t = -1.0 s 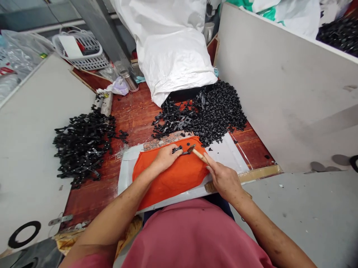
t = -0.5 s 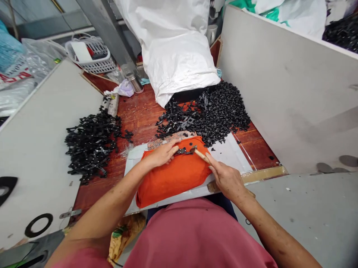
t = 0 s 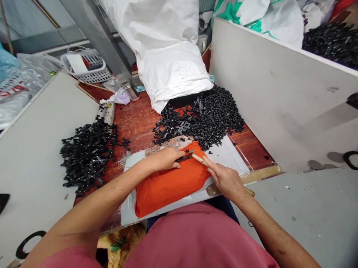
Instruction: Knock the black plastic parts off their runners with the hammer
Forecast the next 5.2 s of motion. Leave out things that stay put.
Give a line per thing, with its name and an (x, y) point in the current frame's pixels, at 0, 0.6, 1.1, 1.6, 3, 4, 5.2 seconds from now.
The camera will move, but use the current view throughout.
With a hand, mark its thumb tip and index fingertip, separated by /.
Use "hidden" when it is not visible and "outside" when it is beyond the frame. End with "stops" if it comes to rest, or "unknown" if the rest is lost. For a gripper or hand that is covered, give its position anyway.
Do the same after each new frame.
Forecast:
wooden-handled hammer with green head: (213, 168) (204, 162) (208, 152) (205, 145) (207, 187) (226, 157) (226, 165)
black plastic runner: (183, 156) (186, 158) (173, 158) hidden (183, 148) (186, 151) hidden
left hand: (180, 165)/(186, 158) (191, 154)/(184, 151) (181, 155)/(178, 158) unknown
right hand: (211, 171)/(204, 158) (196, 171)/(195, 168) (201, 158)/(197, 155) (203, 151)/(197, 148) (206, 190)/(202, 193) (224, 166)/(218, 150) (226, 168)/(224, 156)

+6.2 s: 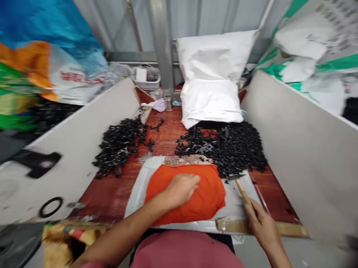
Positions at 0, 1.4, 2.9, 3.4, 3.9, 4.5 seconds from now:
wooden-handled hammer with green head: (248, 203) (266, 217) stops
left hand: (197, 185)/(196, 187) (212, 158)/(214, 160) (173, 186)/(176, 178) (177, 197)/(180, 193) (183, 210)/(191, 197) (176, 194)/(179, 190)
right hand: (246, 205)/(243, 197) (207, 159)/(206, 154) (205, 185)/(198, 182) (199, 176)/(197, 177) (224, 194)/(216, 184) (203, 207)/(195, 201)

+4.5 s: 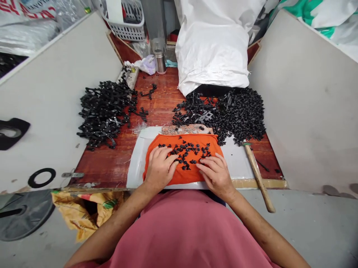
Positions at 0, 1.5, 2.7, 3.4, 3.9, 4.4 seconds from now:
handful of small black plastic parts: (186, 154) (182, 153) (180, 156) stops
left hand: (175, 161)/(178, 158) (153, 161)/(154, 159) (161, 150)/(162, 150) (161, 148)/(158, 149) (168, 153)/(167, 154) (171, 152)/(170, 153)
right hand: (202, 170)/(195, 166) (173, 159)/(175, 163) (166, 147)/(167, 150) (172, 148)/(174, 149) (177, 150)/(176, 151) (186, 145)/(185, 147)

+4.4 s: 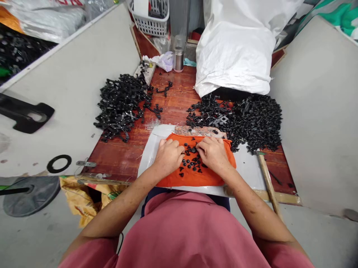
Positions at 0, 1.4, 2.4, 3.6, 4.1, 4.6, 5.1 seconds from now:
handful of small black plastic parts: (192, 158) (192, 159) (201, 158) (198, 159) (194, 158) stops
left hand: (184, 153)/(182, 154) (180, 153)/(179, 156) (198, 153)/(196, 151) (200, 145)/(197, 148) (192, 138)/(192, 140) (199, 138)/(195, 141) (190, 144)/(189, 144)
right hand: (199, 147)/(198, 149) (192, 145)/(191, 146) (210, 165)/(206, 152) (209, 152)/(206, 145) (207, 146)/(201, 142) (213, 145)/(205, 146) (208, 150)/(207, 152)

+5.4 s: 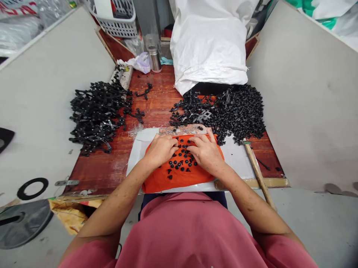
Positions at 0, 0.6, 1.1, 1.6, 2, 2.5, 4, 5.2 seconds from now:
handful of small black plastic parts: (181, 158) (179, 156) (176, 158) (176, 159) (177, 157) (174, 157) (178, 152) (186, 154)
left hand: (176, 146)/(175, 148) (165, 149)/(166, 151) (167, 154)/(166, 157) (165, 147)/(164, 151) (167, 163)/(168, 164) (165, 169)/(166, 172) (189, 170)/(186, 171) (180, 156)/(177, 159)
right hand: (191, 149)/(188, 150) (192, 145)/(190, 147) (176, 156)/(177, 160) (175, 146)/(175, 149) (185, 150)/(183, 152) (178, 157)/(177, 156) (196, 157)/(193, 157) (197, 152)/(193, 153)

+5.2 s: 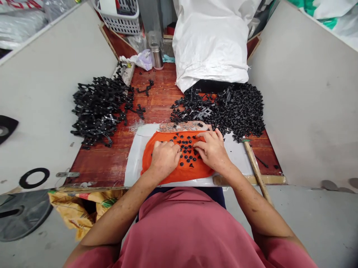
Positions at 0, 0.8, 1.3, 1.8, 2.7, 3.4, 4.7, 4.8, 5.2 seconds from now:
left hand: (180, 151)/(177, 154) (192, 166)/(189, 166) (189, 158)/(186, 161) (192, 148)/(194, 149) (202, 153)/(200, 153) (199, 152)/(198, 153) (199, 139)/(198, 142) stops
right hand: (196, 147)/(193, 148) (202, 152)/(197, 153) (194, 150)/(194, 153) (205, 157)/(202, 158) (213, 156)/(210, 154) (205, 163)/(200, 165) (210, 153)/(208, 155) (212, 148)/(208, 149) (202, 145)/(203, 146)

